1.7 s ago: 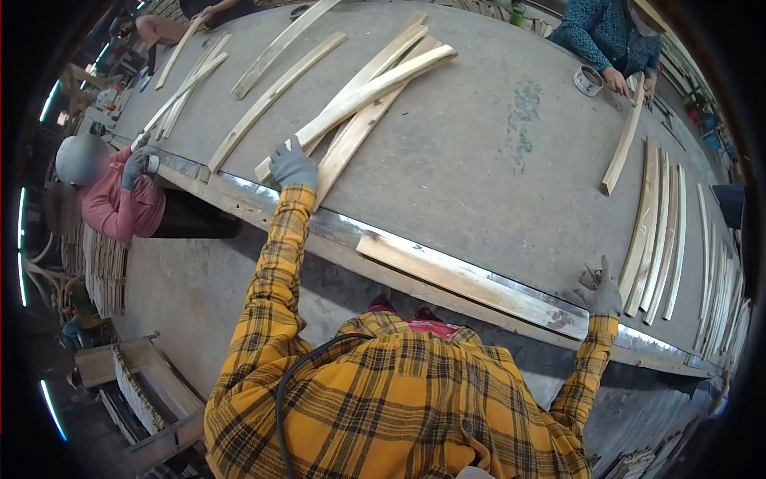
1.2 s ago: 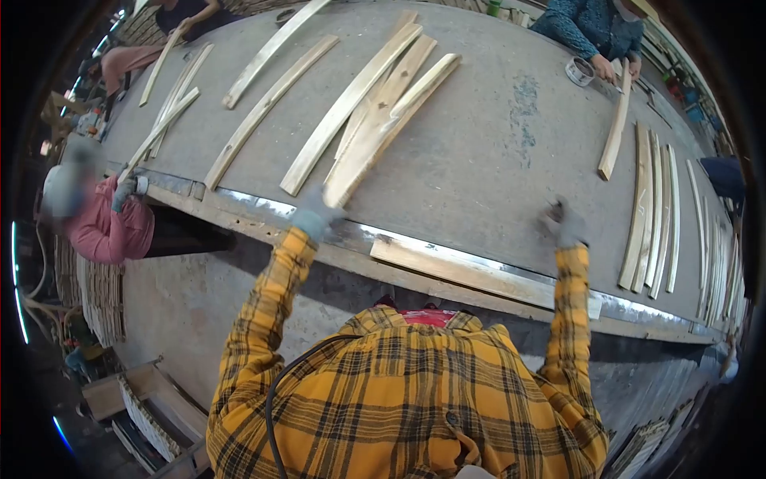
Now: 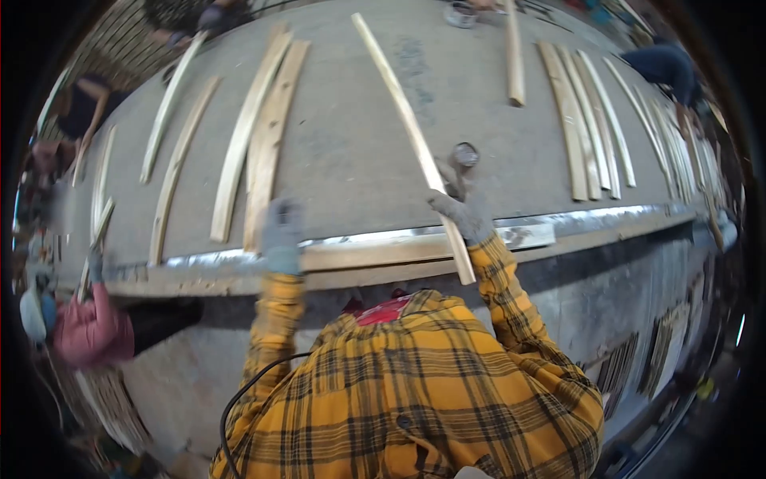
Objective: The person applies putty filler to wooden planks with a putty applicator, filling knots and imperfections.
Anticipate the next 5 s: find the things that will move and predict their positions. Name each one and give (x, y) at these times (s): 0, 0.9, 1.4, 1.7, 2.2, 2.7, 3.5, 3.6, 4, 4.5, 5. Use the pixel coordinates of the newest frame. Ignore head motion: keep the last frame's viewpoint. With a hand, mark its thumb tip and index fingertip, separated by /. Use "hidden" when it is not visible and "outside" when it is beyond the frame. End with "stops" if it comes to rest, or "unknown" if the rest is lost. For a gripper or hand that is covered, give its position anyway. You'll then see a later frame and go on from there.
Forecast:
pale narrow wooden plank: (415, 141) (523, 98) stops
wooden plank with several knots: (272, 138) (326, 163) (331, 187) (359, 184) (359, 187) (351, 194) (357, 190) stops
putty applicator knife: (460, 180) (502, 124) (450, 152) (494, 160) (491, 161) (374, 179) (383, 183) (382, 183) (376, 187) (370, 203) (379, 185)
left hand: (300, 211)/(291, 203) (328, 260)/(304, 238) (324, 292)/(323, 268) (339, 290)/(325, 266) (337, 289)/(322, 264) (335, 284)/(338, 269) (337, 282)/(321, 257) (334, 283)/(313, 254) (327, 283)/(301, 248) (314, 282)/(295, 239) (323, 278)/(305, 245)
right hand: (431, 197)/(440, 166) (490, 137)/(501, 119) (456, 166)/(446, 147) (506, 162)/(500, 158) (503, 160)/(499, 158) (397, 197)/(382, 181) (400, 202)/(393, 191) (400, 201)/(393, 190) (400, 207)/(386, 191) (396, 216)/(379, 199) (399, 206)/(385, 186)

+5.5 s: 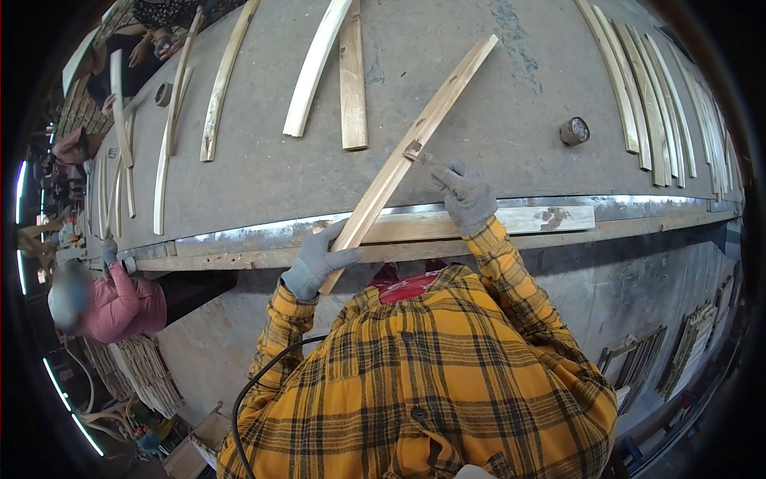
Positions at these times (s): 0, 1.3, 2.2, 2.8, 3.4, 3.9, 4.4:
wooden plank with several knots: (407, 153) (423, 151) (437, 145) (461, 142) (475, 143) (479, 136) (550, 76)
putty applicator knife: (425, 159) (454, 141) (465, 155) (480, 160) (494, 182) (498, 174) hidden
left hand: (361, 253)/(352, 221) (378, 242)/(372, 217) (385, 235)/(381, 214) (415, 191)/(447, 202) (440, 175)/(462, 191) (441, 188)/(465, 204) (437, 171)/(440, 176)
right hand: (447, 179)/(431, 159) (471, 167)/(464, 146) (470, 175)/(459, 153) (479, 173)/(470, 169) (495, 202)/(493, 186) (485, 186)/(479, 185) (561, 116)/(582, 122)

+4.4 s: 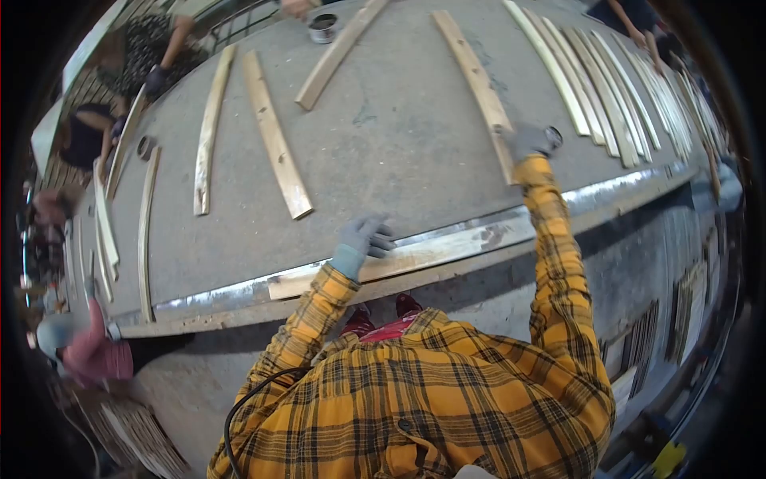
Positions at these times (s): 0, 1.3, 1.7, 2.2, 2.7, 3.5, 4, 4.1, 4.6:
tan wooden plank with two knots: (274, 135) (225, 245) (219, 254) (199, 281) (202, 270) (203, 261) stops
putty applicator knife: hidden (388, 185) (295, 197) (249, 208) (254, 211) (255, 213) (257, 212) (258, 202) (256, 202)
small putty can: (551, 138) (368, 188) (321, 203) stops
left hand: (378, 214)/(384, 218) (243, 329)/(261, 309) (233, 323)/(255, 316) (217, 344)/(242, 339) (214, 339)/(240, 337) (212, 334)/(235, 333) (206, 331)/(231, 329) stops
right hand: (498, 131)/(521, 132) (385, 189)/(394, 153) (313, 210)/(297, 192) (273, 214)/(252, 207) (273, 217)/(268, 215) (276, 218)/(269, 217) (277, 222)/(269, 218) (277, 215)/(271, 212) (275, 217)/(264, 211)

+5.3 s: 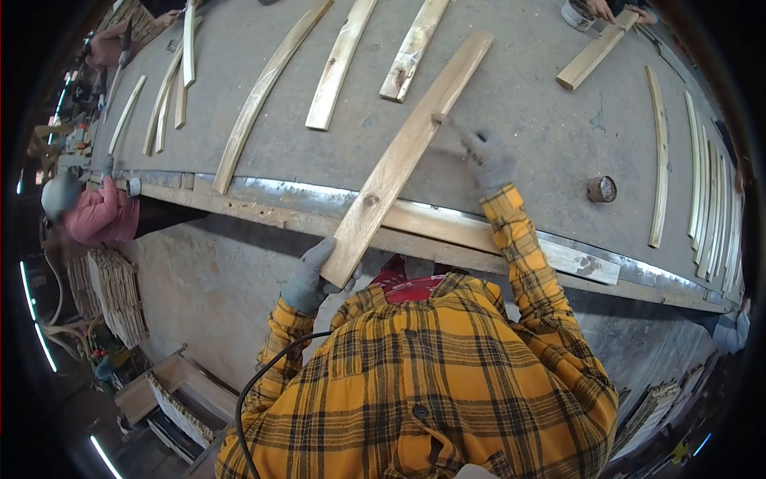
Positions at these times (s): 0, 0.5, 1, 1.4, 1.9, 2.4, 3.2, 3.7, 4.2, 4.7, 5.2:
tan wooden plank with two knots: (405, 156) (414, 130) (445, 134) (542, 119) (635, 170) (652, 132) (656, 157) stops
pale plank with dark stained end: (414, 48) (414, 48) (414, 48) (414, 48) (414, 48) (464, 19) (366, 124) (329, 155) (328, 156) (320, 159) (321, 150)
putty applicator knife: (451, 123) (465, 150) (514, 178) (553, 203) (650, 233) (643, 180) (533, 159) (508, 130) (437, 121) (419, 79) (396, 75)
small putty can: (601, 189) (601, 189) (601, 189) (601, 189) (601, 189) (601, 189) (534, 164) (541, 162) stops
left hand: (329, 234)/(356, 249) (370, 233)/(380, 240) (430, 250)/(443, 263) (463, 204)/(465, 217) (410, 108)/(402, 106) (417, 102)/(388, 75) (349, 229)/(356, 205) (311, 252)/(332, 249) (294, 272)/(293, 253) (275, 272)/(287, 271) (270, 264)/(281, 256)
right hand: (468, 145)/(458, 134) (454, 166)/(449, 157) (438, 178)/(439, 176) (538, 212)/(546, 208) (633, 234)/(644, 219) (632, 192)/(649, 177) (526, 174)/(549, 155) (506, 150)/(510, 140) (440, 139)/(439, 122) (426, 87)/(420, 73) (415, 86)/(404, 75)

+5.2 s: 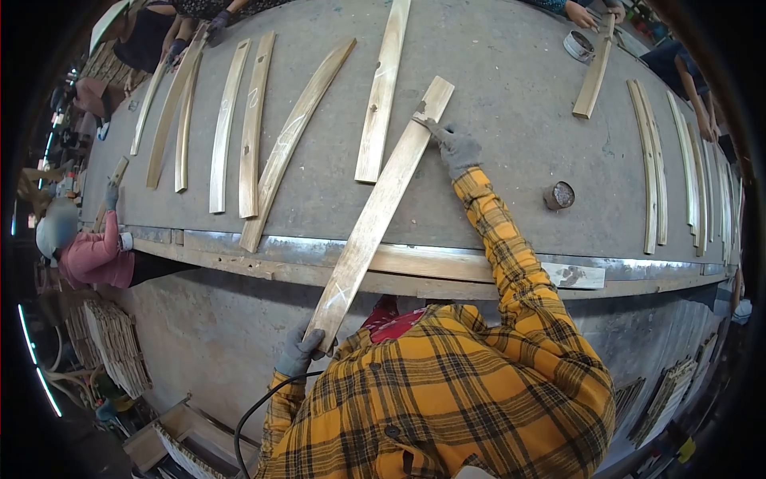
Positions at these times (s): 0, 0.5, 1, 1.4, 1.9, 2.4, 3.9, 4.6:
pale plank with dark stained end: (378, 212) (425, 170) (535, 172) (634, 183) (637, 157) (655, 170) stops
pale plank with edge knot: (382, 90) (382, 90) (382, 90) (391, 78) (390, 111) (352, 153) (287, 192) (301, 182)
putty applicator knife: (424, 122) (437, 185) (558, 243) (637, 223) (609, 184) (538, 184) (321, 175) (355, 215)
small putty can: (559, 195) (559, 195) (559, 195) (559, 195) (559, 195) (545, 190) (508, 179) (508, 179)
left hand: (321, 330)/(327, 319) (403, 286)/(398, 279) (446, 238)/(432, 209) (385, 171)/(362, 150) (375, 217)/(348, 186) (313, 272)/(297, 245) (260, 298)/(253, 281) (270, 304)/(273, 288)
right hand: (443, 133)/(432, 122) (433, 190)/(451, 187) (538, 254)/(540, 236) (626, 229)/(639, 229) (600, 195)/(620, 170) (531, 200)/(546, 172) (340, 195)/(322, 172) (355, 225)/(354, 208)

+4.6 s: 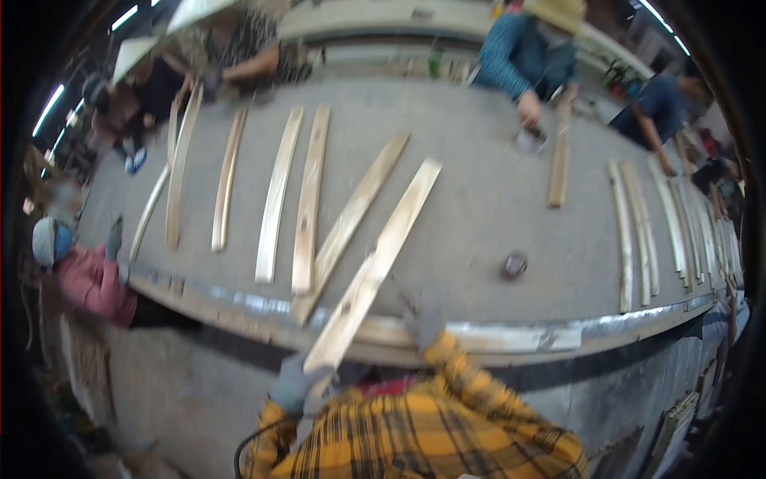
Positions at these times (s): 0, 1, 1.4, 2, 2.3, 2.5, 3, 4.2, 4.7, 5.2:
pale plank with edge knot: (377, 263) (637, 259) (633, 221) (629, 235) stops
curved plank with chalk scribble: (352, 222) (352, 222) (381, 202) (362, 222) (366, 217) (367, 214) (465, 217) (611, 235) stops
brown plank chalked with 2: (310, 198) (310, 198) (310, 198) (305, 179) (300, 185) (300, 185) (300, 185) (365, 237) (333, 254) (351, 255)
putty applicator knife: (402, 295) (617, 308) (630, 256) (550, 252) (503, 251) (488, 252) (486, 235) (448, 249) (394, 261) (381, 287)
small putty can: (513, 266) (513, 266) (513, 266) (545, 262) (502, 253) stops
left hand: (332, 368)/(328, 354) (318, 281)/(304, 266) (348, 290)/(319, 263) (295, 270)/(274, 241) (331, 291)/(311, 267) (346, 296)/(326, 270) (346, 257)/(321, 237) (339, 310)/(366, 314) (310, 351)/(322, 360) (362, 357)/(356, 366)
right hand: (402, 303)/(402, 289) (605, 311)/(621, 298) (627, 278)/(641, 269) (532, 272)/(547, 243) (493, 261)/(506, 234) (472, 257)/(487, 233) (464, 258)/(482, 228) (442, 265)/(445, 253) (373, 276)/(370, 278) (361, 302)/(361, 288)

